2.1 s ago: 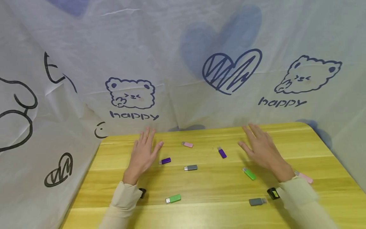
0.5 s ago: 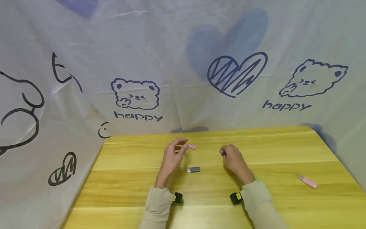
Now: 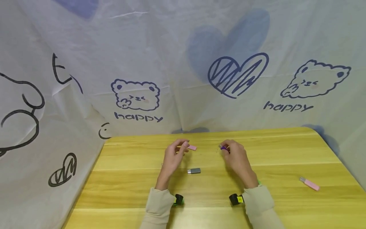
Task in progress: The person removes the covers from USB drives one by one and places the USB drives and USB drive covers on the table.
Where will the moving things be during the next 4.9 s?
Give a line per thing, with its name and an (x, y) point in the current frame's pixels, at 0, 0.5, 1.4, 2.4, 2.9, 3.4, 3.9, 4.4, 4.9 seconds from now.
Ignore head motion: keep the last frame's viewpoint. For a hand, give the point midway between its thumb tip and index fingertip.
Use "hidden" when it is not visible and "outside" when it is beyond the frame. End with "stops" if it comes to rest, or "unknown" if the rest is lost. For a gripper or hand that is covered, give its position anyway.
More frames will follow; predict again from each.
purple USB drive: (223, 148) (217, 146) (204, 149) (200, 151) (201, 152) (201, 153) (211, 150) (215, 145) (214, 145)
clear USB cover: (220, 146) (215, 141) (200, 145) (197, 147) (197, 147) (191, 145) hidden hidden hidden
left hand: (187, 140) (190, 141) (197, 142) (195, 143) (195, 143) (190, 140) (185, 140) (188, 141) (188, 142)
right hand: (218, 146) (213, 142) (202, 146) (198, 148) (199, 148) (199, 151) (209, 145) (212, 140) (211, 142)

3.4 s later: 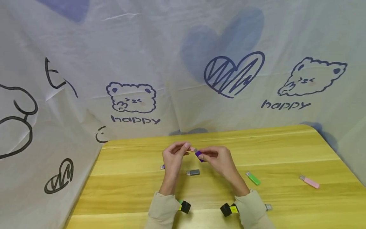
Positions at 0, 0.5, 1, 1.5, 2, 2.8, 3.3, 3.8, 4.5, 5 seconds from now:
purple USB drive: (199, 155) (210, 151) (213, 145) stops
clear USB cover: (189, 146) hidden hidden hidden hidden (199, 151) (206, 147) stops
left hand: (187, 141) (183, 141) (186, 143) (186, 143) (188, 144) (196, 147) (203, 144) (205, 144) (205, 144) (198, 139)
right hand: (197, 152) (207, 146) (211, 141) (210, 142) (211, 142) (220, 144) (225, 145) (230, 146) (232, 146) (228, 147)

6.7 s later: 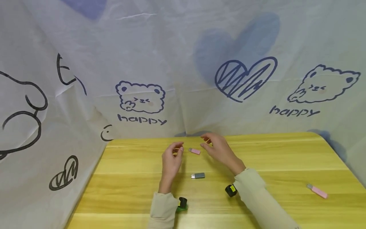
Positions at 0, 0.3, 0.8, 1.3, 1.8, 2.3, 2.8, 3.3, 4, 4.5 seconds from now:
pink USB drive: (195, 151) (195, 151) (193, 150) (192, 150) (193, 149) (203, 148) (212, 151) (209, 153) (204, 154) (203, 155)
clear USB cover: (190, 149) (190, 149) (190, 149) (190, 150) (190, 148) (200, 147) (209, 149) (206, 151) (202, 152) (201, 153)
left hand: (182, 144) (183, 144) (182, 144) (182, 144) (179, 143) (182, 144) (186, 144) (194, 145) (199, 148) (198, 149)
right hand: (198, 140) (194, 143) (191, 147) (191, 149) (190, 147) (199, 146) (207, 149) (204, 150) (200, 151) (200, 152)

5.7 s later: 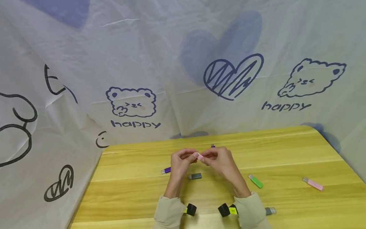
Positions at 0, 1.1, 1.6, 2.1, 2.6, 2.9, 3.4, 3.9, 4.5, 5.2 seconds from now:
pink USB drive: (200, 156) (206, 152) (202, 146) (199, 150) stops
clear USB cover: (197, 154) (187, 150) (185, 150) hidden hidden hidden hidden hidden (192, 153) hidden
left hand: (196, 150) (185, 147) (183, 146) (180, 146) (180, 147) (181, 149) (185, 151) (189, 149) (190, 149) (188, 147)
right hand: (198, 155) (203, 148) (201, 141) (199, 146) (199, 148) (199, 146) (214, 149) (229, 152) (244, 151) (247, 155)

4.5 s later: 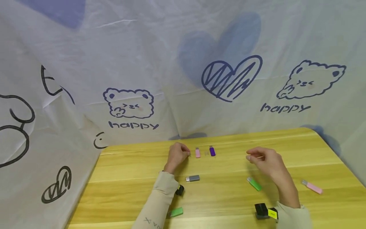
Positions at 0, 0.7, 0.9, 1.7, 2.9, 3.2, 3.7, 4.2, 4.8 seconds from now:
green USB drive: (254, 184) (254, 184) (254, 184) (254, 184) (239, 160) (231, 158) (216, 158) (211, 160) (209, 161)
clear USB cover: (249, 179) (249, 179) (249, 179) (249, 179) (235, 157) (227, 155) (213, 155) (208, 157) (206, 157)
left hand: (188, 150) (186, 148) (187, 148) (188, 152) (196, 152) (200, 154) (204, 154) stops
right hand: (242, 153) (245, 157) (246, 161) (247, 177) (233, 158) (226, 155) (214, 156) (209, 158) (207, 159)

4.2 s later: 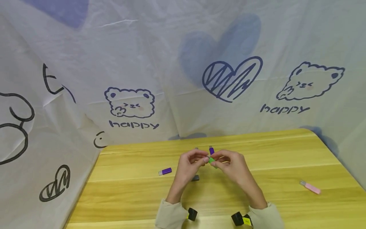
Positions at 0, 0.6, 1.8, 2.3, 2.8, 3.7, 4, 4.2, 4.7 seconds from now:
green USB drive: (212, 160) (209, 160) (228, 150) stops
clear USB cover: (208, 157) (207, 157) (191, 153) (191, 154) (192, 154) (212, 149) (218, 148) (219, 150) (222, 152)
left hand: (206, 154) (204, 154) (189, 149) (188, 150) (189, 151) (208, 146) (215, 146) (217, 147) (220, 148)
right hand: (209, 158) (207, 159) (223, 146) (223, 144) (225, 145) (244, 152) (251, 152) (255, 152) (258, 152)

